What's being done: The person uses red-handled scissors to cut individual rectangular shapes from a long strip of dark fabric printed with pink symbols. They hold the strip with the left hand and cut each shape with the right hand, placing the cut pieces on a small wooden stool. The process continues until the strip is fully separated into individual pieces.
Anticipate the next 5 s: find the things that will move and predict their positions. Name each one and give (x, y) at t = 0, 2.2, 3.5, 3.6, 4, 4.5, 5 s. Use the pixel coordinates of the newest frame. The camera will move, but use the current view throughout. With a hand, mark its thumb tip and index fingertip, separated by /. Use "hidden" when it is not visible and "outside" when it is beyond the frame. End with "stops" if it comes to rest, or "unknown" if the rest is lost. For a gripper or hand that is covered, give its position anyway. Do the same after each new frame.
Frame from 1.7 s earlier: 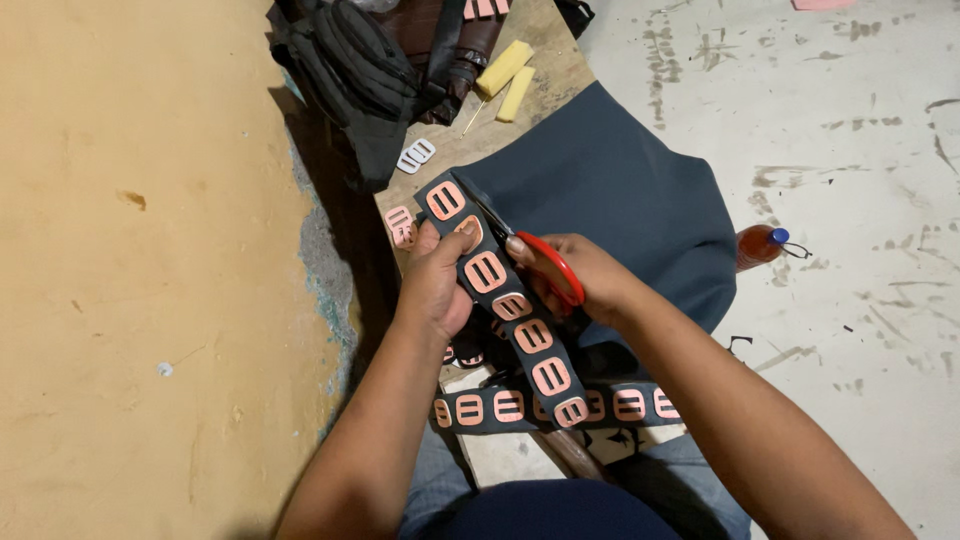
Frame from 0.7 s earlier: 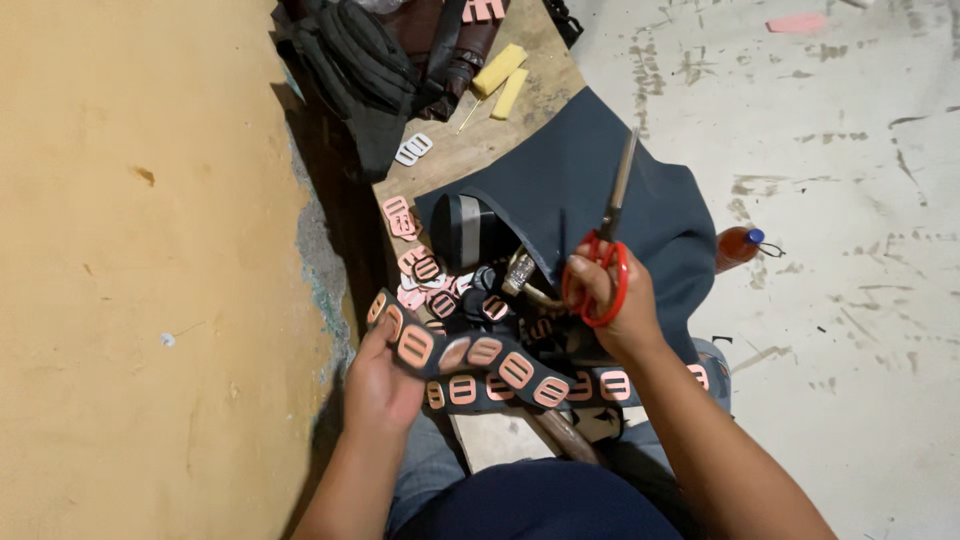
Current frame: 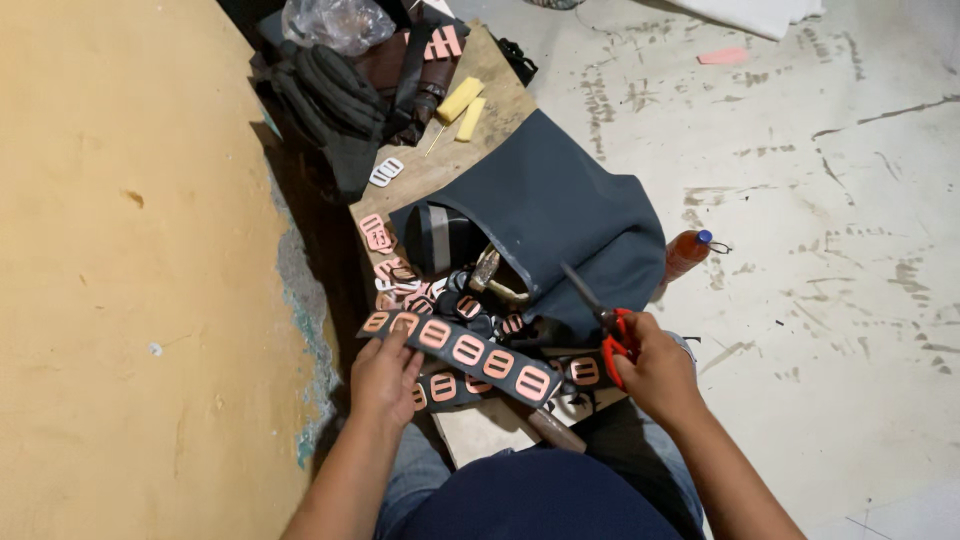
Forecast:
red-handled scissors: (605, 320) outside (457, 199) (478, 284) (476, 360) (477, 414) (602, 307)
large dark fabric sheet: (562, 218) (565, 78) (468, 164) stops
dark strip with pink symbols: (462, 351) (458, 373) (458, 373) (458, 373) (445, 383) (441, 420) (492, 341)
yellowish glue container: (495, 276) (452, 170) hidden hidden hidden hidden hidden
left hand: (400, 320)/(403, 316) (462, 180)/(409, 142) (346, 336)/(354, 336) (359, 387)/(366, 385) (435, 430)/(429, 400) (391, 410)/(422, 408) (377, 383)/(378, 381)
right hand: (613, 347)/(627, 320) outside (438, 227)/(456, 201) (467, 289)/(471, 261) (488, 381)/(486, 348) (490, 447)/(488, 412) (607, 338)/(624, 307)

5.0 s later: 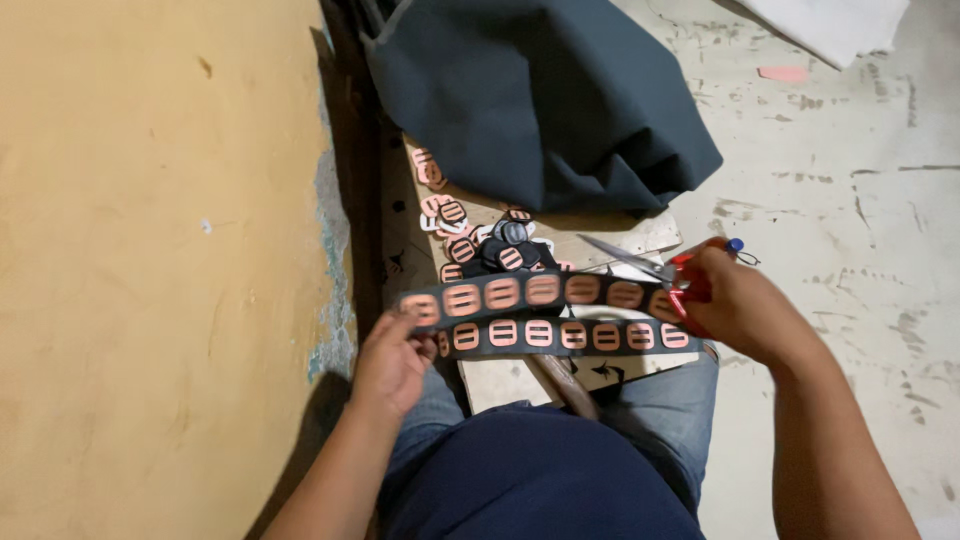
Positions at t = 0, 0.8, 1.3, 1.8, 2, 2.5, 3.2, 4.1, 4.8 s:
red-handled scissors: (665, 274) (607, 316) (584, 375) (559, 366) (552, 364) (551, 364) (578, 384) (569, 369) (562, 367)
dark strip with pink symbols: (540, 289) (548, 248) (555, 238) (568, 238) (567, 240) (567, 239) (566, 257) (573, 258) (574, 264)
dark fabric piece with pink symbol: hidden hidden hidden hidden hidden (484, 337) (510, 354) (510, 354) hidden
left hand: (417, 309)/(416, 307) (461, 326)/(463, 318) (491, 299)/(491, 289) (493, 320)/(493, 316) (491, 322)/(491, 319) (487, 330)/(487, 323) (474, 287)/(496, 305) (496, 320)/(493, 302) (500, 325)/(490, 307)
right hand: (665, 304)/(685, 279) (592, 326)/(592, 307) (592, 398)/(582, 395) (558, 385)/(553, 386) (550, 384)/(546, 381) (549, 382)/(552, 392) (573, 409)/(577, 405) (566, 382)/(566, 390) (562, 383)/(564, 394)

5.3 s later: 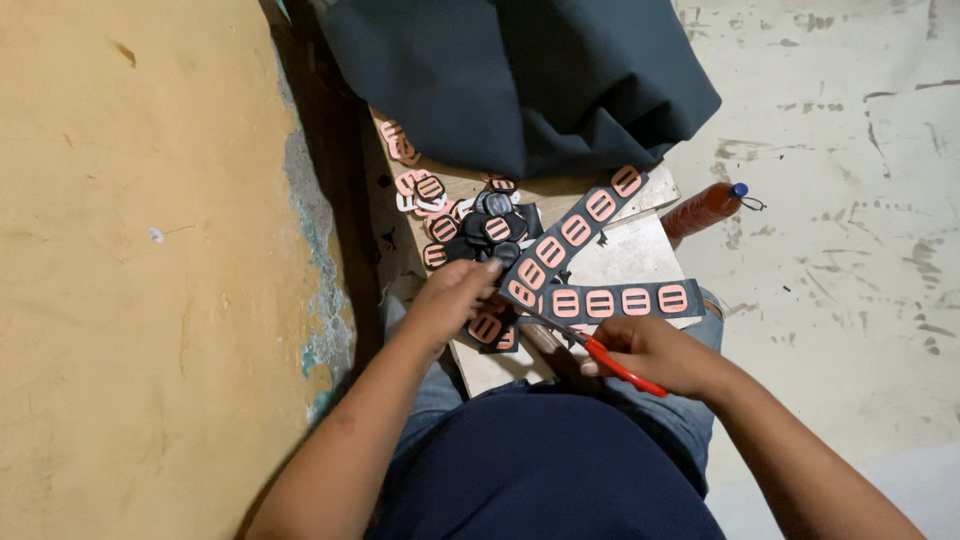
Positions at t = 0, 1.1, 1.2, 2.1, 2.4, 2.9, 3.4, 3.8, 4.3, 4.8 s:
red-handled scissors: (585, 342) (569, 341) (570, 340) (569, 336) (581, 344) (587, 353) (592, 353) (608, 346) (578, 340) (585, 343)
dark strip with pink symbols: (574, 231) (558, 249) (558, 250) (562, 250) (576, 239) (563, 251) (542, 243) (544, 247) (552, 263) (560, 251)
left hand: (493, 274)/(496, 280) (500, 293)/(503, 282) (502, 293)/(504, 282) (503, 306)/(503, 292) (511, 316)/(503, 290) (529, 271)/(500, 270) (532, 282)/(531, 279) (508, 294)/(515, 282) (508, 308)/(502, 290) (508, 314)/(497, 291)
right hand: (583, 369)/(596, 365) (570, 362)/(569, 373) (569, 360)/(569, 371) (573, 352)/(573, 368) (584, 363)/(588, 372) (589, 378)/(603, 375) (597, 386)/(609, 360) (612, 368)/(607, 370) (580, 361)/(582, 364) (589, 359)/(593, 372)

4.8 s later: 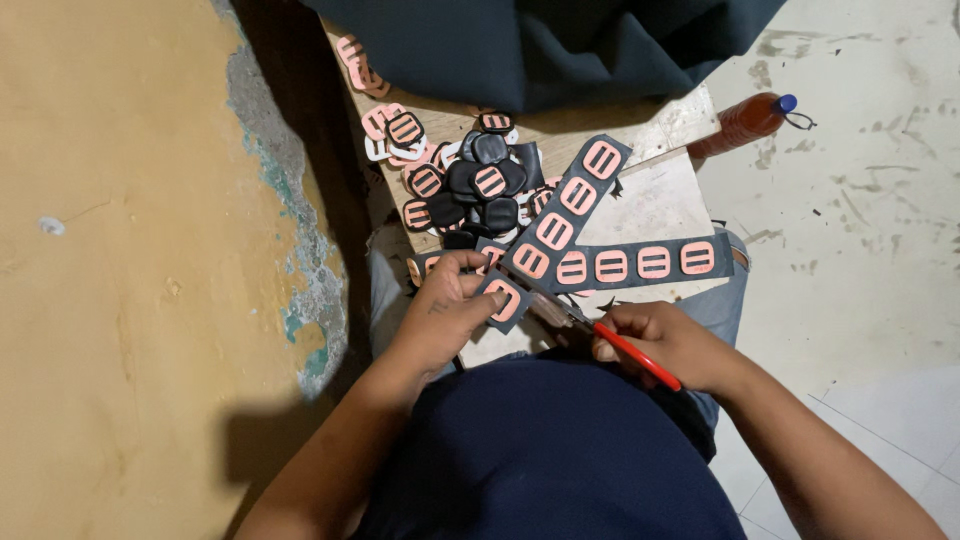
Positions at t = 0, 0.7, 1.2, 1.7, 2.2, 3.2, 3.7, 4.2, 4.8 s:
red-handled scissors: (593, 326) (595, 338) (617, 319) (591, 318) (611, 318) (607, 318) (602, 316) (601, 321) (612, 334)
dark strip with pink symbols: (566, 213) (548, 224) (544, 222) (551, 239) (561, 223) (548, 248) (551, 251) (543, 242) (510, 231)
dark fabric piece with pink symbol: (502, 300) (486, 313) (486, 313) hidden hidden hidden hidden hidden hidden
left hand: (503, 295)/(490, 263) (521, 264)/(511, 235) (504, 265)/(506, 240) (507, 281)/(500, 253) (490, 256)/(489, 247) (513, 283)/(508, 220) (521, 285)/(513, 220) (515, 269)/(504, 216) (500, 250)/(500, 199)
right hand: (597, 346)/(600, 357) (594, 369)/(613, 353) (623, 347)/(615, 343) (593, 345)/(595, 343) (613, 344)/(623, 351) (611, 352)/(615, 345) (606, 347)/(606, 344) (605, 352)/(610, 354) (615, 373)/(617, 354)

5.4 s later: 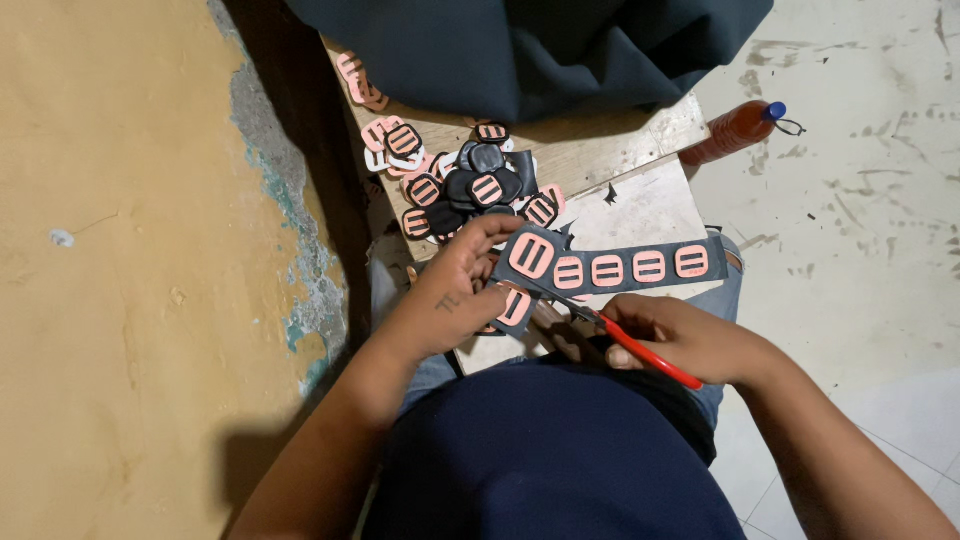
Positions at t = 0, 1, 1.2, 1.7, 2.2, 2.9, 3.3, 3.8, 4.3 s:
red-handled scissors: (598, 320) (596, 321) (595, 321) (589, 326) (586, 321) (587, 327) (596, 324) (606, 313) (719, 239)
dark strip with pink symbols: (522, 276) (526, 279) (522, 274) (533, 283) (528, 283) (532, 293) (566, 307) stops
dark fabric piece with pink symbol: hidden hidden hidden hidden (513, 305) (517, 309) (513, 300) (491, 279) (538, 132)
left hand: (513, 293)/(525, 225) (510, 298)/(530, 235) (508, 295)/(526, 231) (517, 297)/(527, 228) (504, 296)/(513, 216) (508, 301)/(501, 205) (497, 296)/(479, 220) (484, 275)/(473, 238) (504, 362)/(524, 295)
right hand: (603, 360)/(603, 339) (602, 354)/(598, 346) (599, 352)/(599, 346) (599, 355)/(582, 344) (598, 357)/(578, 342) (602, 356)/(587, 350) (601, 351)/(596, 348) (590, 345)/(597, 319) (693, 271)/(737, 250)

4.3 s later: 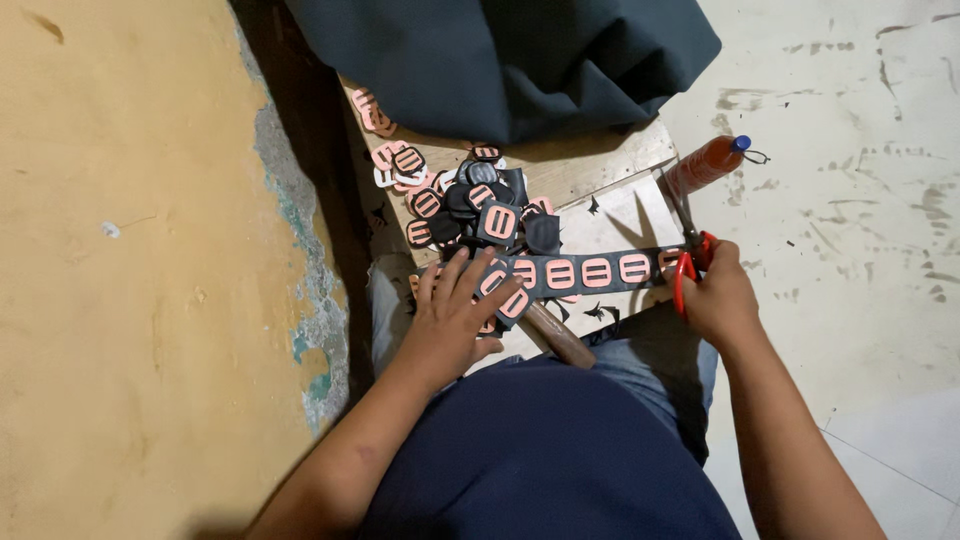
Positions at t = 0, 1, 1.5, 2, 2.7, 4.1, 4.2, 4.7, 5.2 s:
red-handled scissors: (690, 240) (776, 255) (915, 173) (676, 221) (578, 345) (587, 343) (589, 341) (619, 347) (581, 341)
dark strip with pink symbols: (559, 273) (588, 298) (629, 274) (544, 193) (550, 206) (558, 205) (558, 205) (546, 209) (550, 221)
dark fabric piece with pink symbol: hidden hidden hidden hidden (484, 336) (483, 233) (501, 217) (497, 226) (497, 226)
left hand: (499, 349)/(516, 283) (541, 280)/(536, 231) (484, 339)/(484, 313) (464, 284)/(452, 258) (485, 339)/(492, 323) (477, 237)/(465, 215) (491, 255)/(474, 244) (499, 312)/(503, 297) (503, 327)/(498, 303)
right hand: (670, 270)/(708, 250) (711, 324)/(722, 288) (833, 192)/(893, 153) (656, 230)/(661, 206) (584, 368)/(580, 368) (598, 368)/(612, 371) (598, 368)/(615, 371) (623, 380)/(624, 368) (590, 364)/(586, 365)

